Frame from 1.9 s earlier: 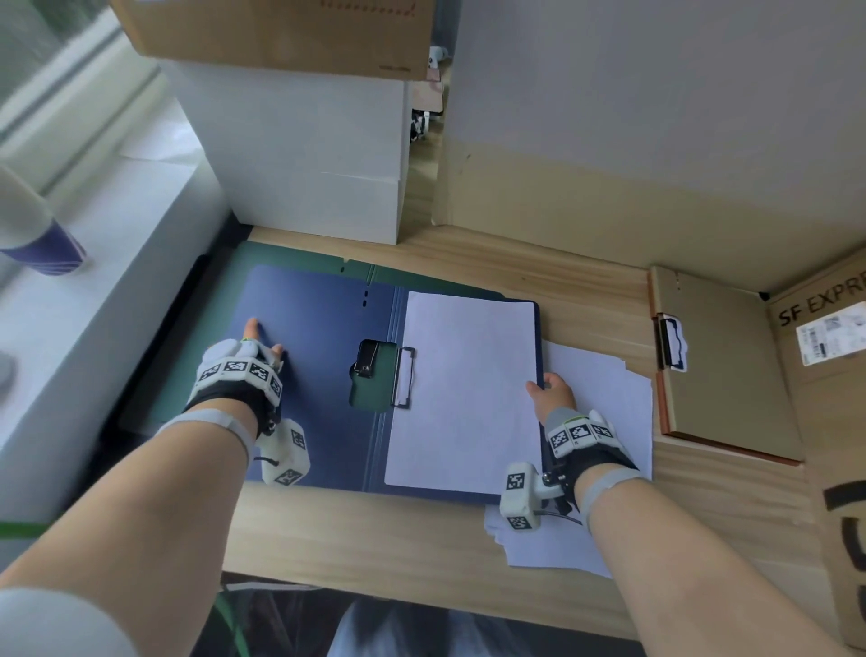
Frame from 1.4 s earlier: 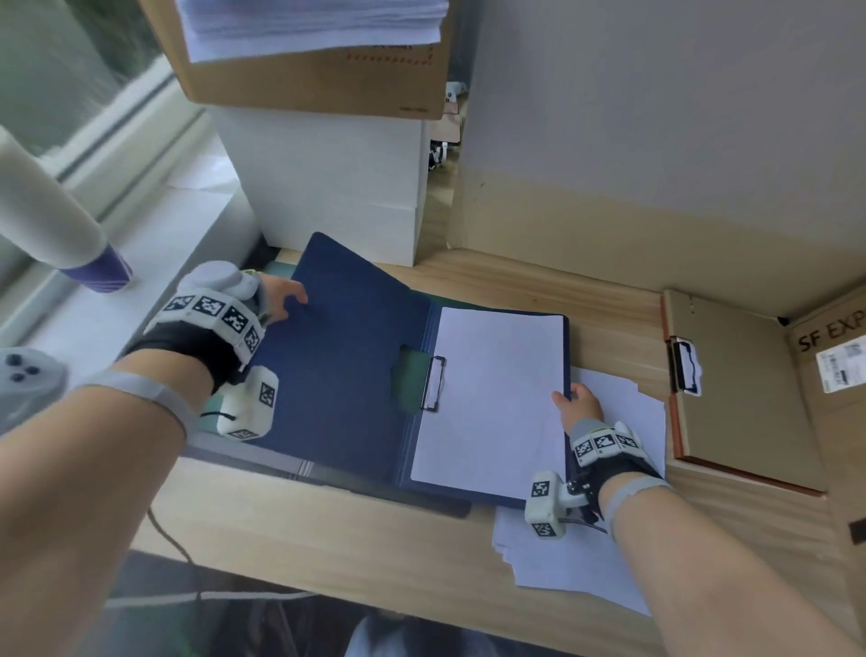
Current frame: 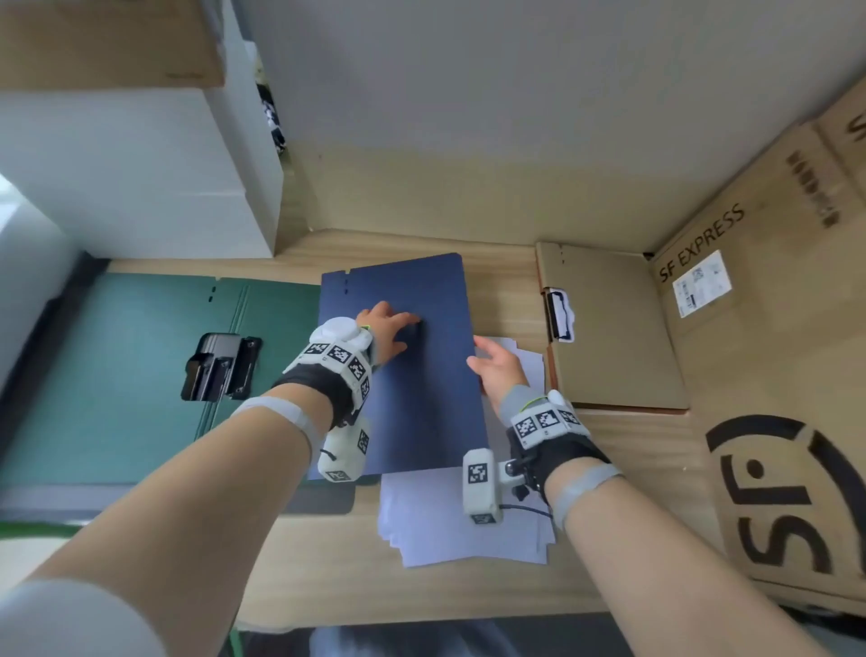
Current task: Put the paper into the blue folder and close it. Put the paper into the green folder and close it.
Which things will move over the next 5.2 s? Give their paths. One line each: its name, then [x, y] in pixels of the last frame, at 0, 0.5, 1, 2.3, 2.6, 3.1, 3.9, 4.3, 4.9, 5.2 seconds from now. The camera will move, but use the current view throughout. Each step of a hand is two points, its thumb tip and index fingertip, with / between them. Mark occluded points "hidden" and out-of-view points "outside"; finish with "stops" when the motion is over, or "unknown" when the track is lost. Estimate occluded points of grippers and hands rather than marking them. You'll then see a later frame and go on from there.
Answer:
blue clipboard folder: [403, 366] [559, 333] [595, 337] [609, 320] stops
sheaf of white paper: [453, 488] [453, 488] [453, 488] [453, 488] [453, 488] [474, 440] stops
left hand: [401, 342]/[415, 315] [495, 333]/[515, 316] [542, 335]/[552, 313] [564, 319]/[560, 305] [507, 334]/[507, 317] [409, 371]/[409, 338] [386, 387]/[380, 354] [389, 362]/[392, 364] [405, 350]/[414, 356] [403, 370]/[402, 354]
right hand: [470, 363]/[467, 339] [635, 339]/[633, 321] [674, 345]/[672, 329] [636, 340]/[632, 323] [589, 327]/[574, 318] [529, 377]/[530, 363] [550, 386]/[547, 389] [550, 385]/[547, 390] [524, 391]/[529, 388] [532, 389]/[539, 387]

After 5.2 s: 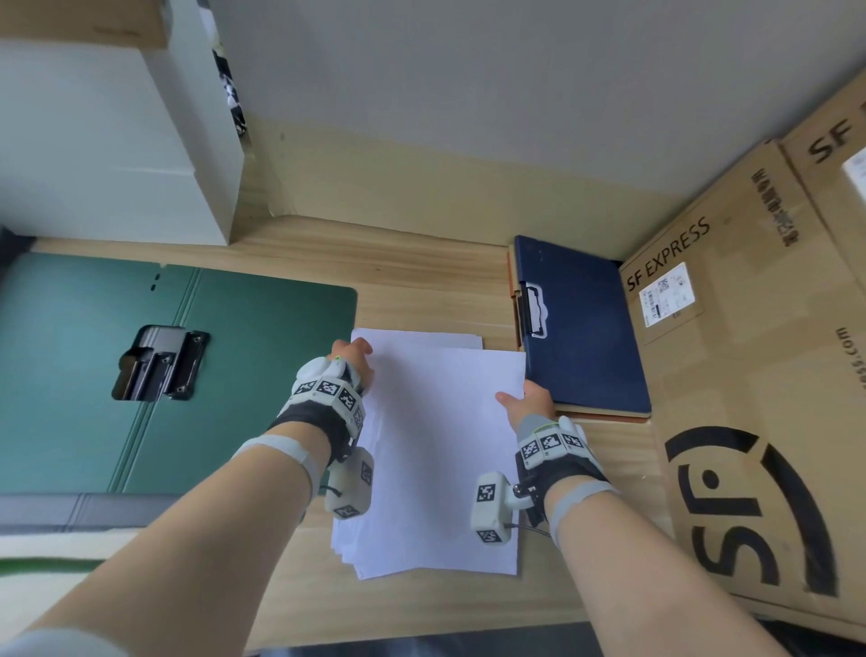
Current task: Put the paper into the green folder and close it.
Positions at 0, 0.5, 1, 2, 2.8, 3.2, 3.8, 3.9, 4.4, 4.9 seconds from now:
sheaf of white paper: [437, 451] [436, 447] [437, 444] [411, 361] [332, 284] [295, 328] [305, 373] [302, 372] [294, 371] [311, 365]
left hand: [366, 371]/[366, 354] [378, 358]/[371, 346] [356, 354]/[360, 363] [362, 328]/[350, 311] [260, 316]/[244, 295] [210, 350]/[204, 323] [192, 361]/[184, 359] [186, 367]/[180, 366] [183, 360]/[164, 372] [184, 357]/[163, 369]
right hand: [500, 395]/[507, 393] [505, 395]/[511, 389] [506, 390]/[509, 384] [464, 368]/[467, 360] [350, 338]/[374, 330] [319, 347]/[343, 341] [319, 384]/[344, 384] [314, 385]/[339, 384] [301, 385]/[328, 384] [313, 385]/[345, 386]

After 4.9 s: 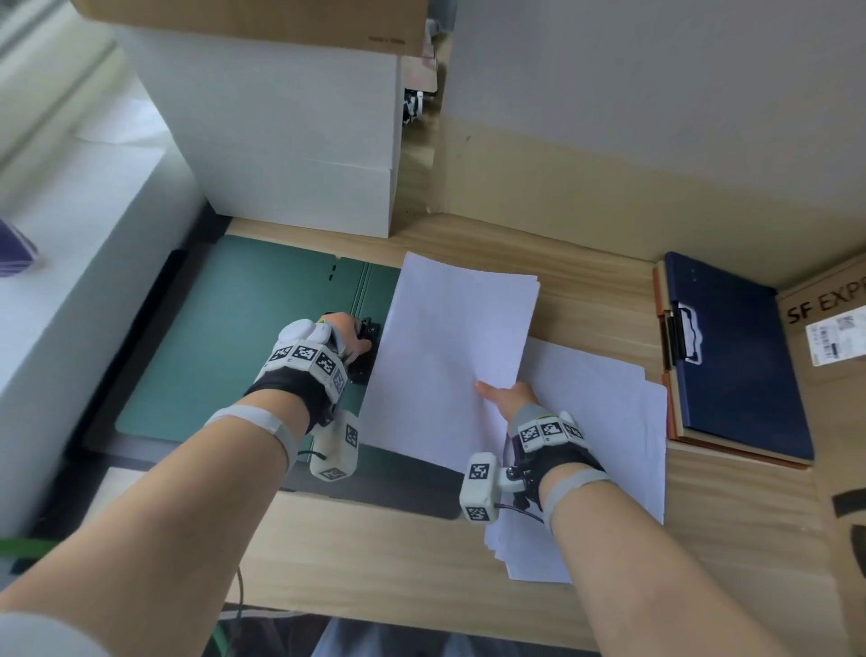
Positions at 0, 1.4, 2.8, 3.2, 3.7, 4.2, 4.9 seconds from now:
green clipboard folder: [284, 345] [284, 345] [427, 379] [495, 396] [517, 396] [700, 365] [730, 358]
sheaf of white paper: [448, 360] [428, 376] [523, 408] [588, 418] hidden hidden hidden
left hand: [362, 342]/[347, 352] [363, 357]/[355, 360] [352, 266]/[372, 270] [583, 361]/[599, 351] [569, 375]/[584, 348] [635, 364]/[621, 331] [679, 367]/[662, 360]
right hand: [471, 384]/[491, 387] [490, 362]/[505, 365] [588, 379]/[587, 381] [594, 371]/[570, 386] [598, 403]/[595, 381] [808, 382]/[804, 367] [799, 379]/[805, 357]

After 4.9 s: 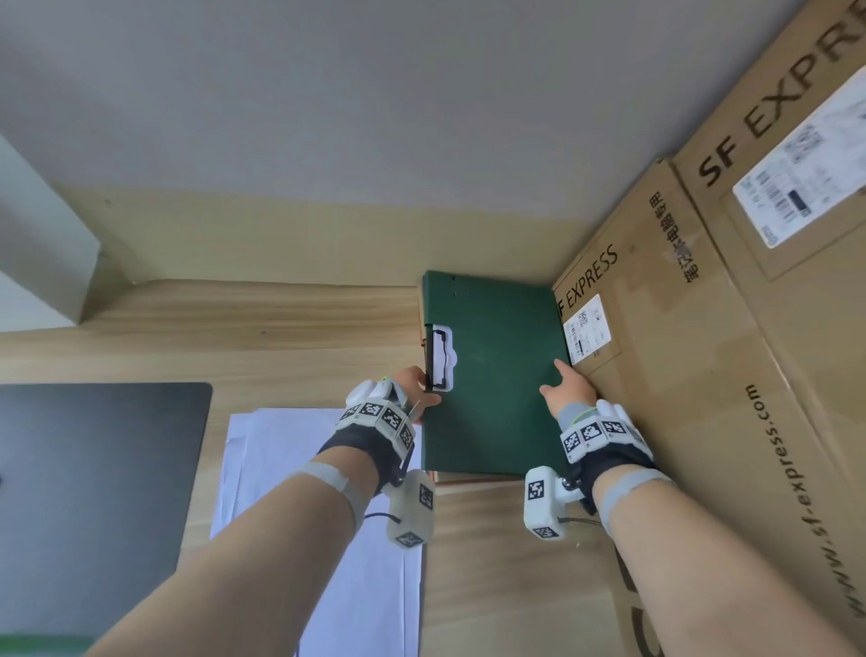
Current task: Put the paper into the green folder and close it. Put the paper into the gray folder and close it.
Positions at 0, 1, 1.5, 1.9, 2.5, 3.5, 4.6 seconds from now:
sheaf of white paper: [345, 535] [345, 535] [316, 554] [314, 553] [298, 543] [309, 542] [305, 512]
left hand: [436, 401]/[424, 395] [306, 426]/[297, 402] [221, 480]/[220, 440] [246, 486]/[243, 482] [228, 495]/[235, 443] [216, 471]/[211, 444] [250, 470]/[234, 449]
right hand: [549, 386]/[559, 358] [415, 422]/[398, 415] [379, 484]/[416, 453] [378, 490]/[417, 464] [373, 477]/[418, 462] [409, 485]/[404, 472] [386, 442]/[377, 423]

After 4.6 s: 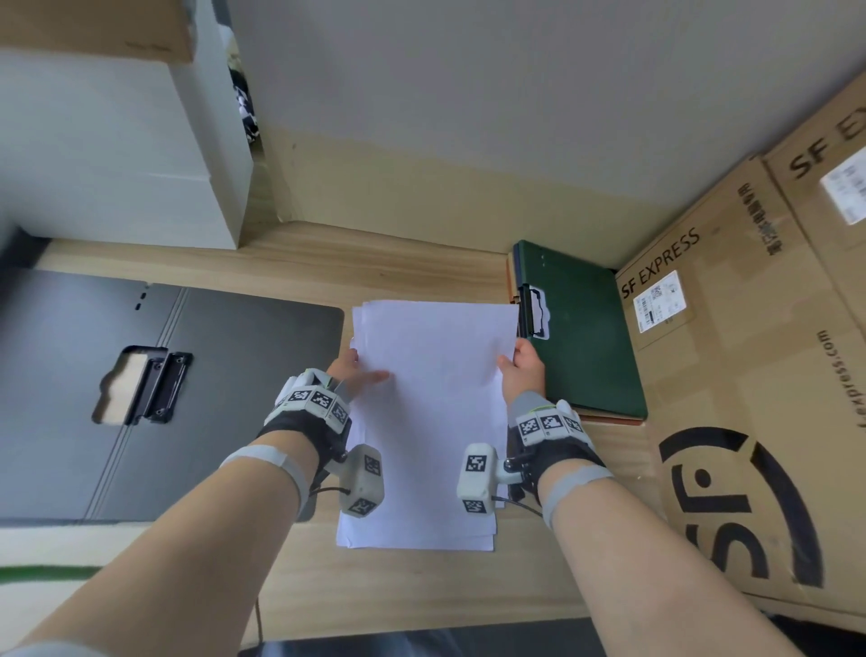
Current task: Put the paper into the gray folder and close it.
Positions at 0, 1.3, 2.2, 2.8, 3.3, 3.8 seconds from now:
sheaf of white paper: [430, 413] [407, 318] [281, 391] [267, 390] [250, 391] [256, 392]
left hand: [391, 373]/[367, 361] [348, 348]/[347, 340] [189, 387]/[166, 369] [161, 375]/[147, 381] [171, 376]/[144, 386] [182, 376]/[164, 367]
right hand: [502, 364]/[495, 348] [427, 350]/[443, 348] [317, 400]/[335, 397] [290, 403]/[318, 401] [280, 395]/[317, 395] [283, 395]/[314, 394]

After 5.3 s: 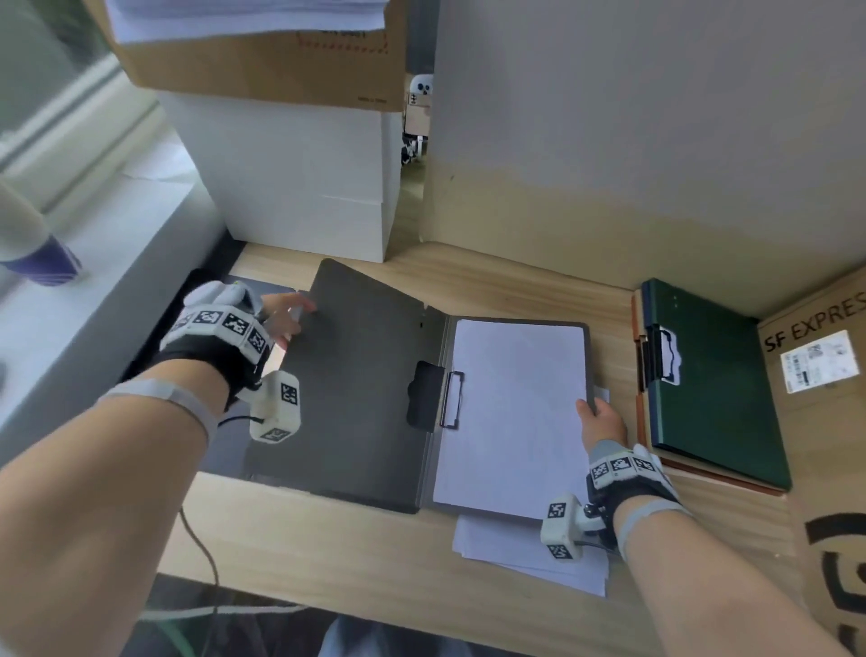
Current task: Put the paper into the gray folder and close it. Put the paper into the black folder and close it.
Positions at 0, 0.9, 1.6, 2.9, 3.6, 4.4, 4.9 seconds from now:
gray clipboard folder: [426, 406] [513, 428] [669, 384] [719, 386] stops
sheaf of white paper: [528, 545] [528, 545] [528, 545] [528, 545] [544, 472] [551, 417] [525, 377]
left hand: [289, 330]/[317, 314] [568, 407]/[597, 394] [605, 375]/[602, 342] [659, 384]/[641, 375] [516, 410]/[499, 370] [512, 393]/[484, 375] [471, 376]/[471, 360]
right hand: [579, 403]/[589, 403] [592, 413]/[585, 405] [778, 404]/[775, 386] [723, 397]/[713, 381] [599, 424]/[614, 415] [603, 395]/[618, 385] [545, 380]/[563, 393]

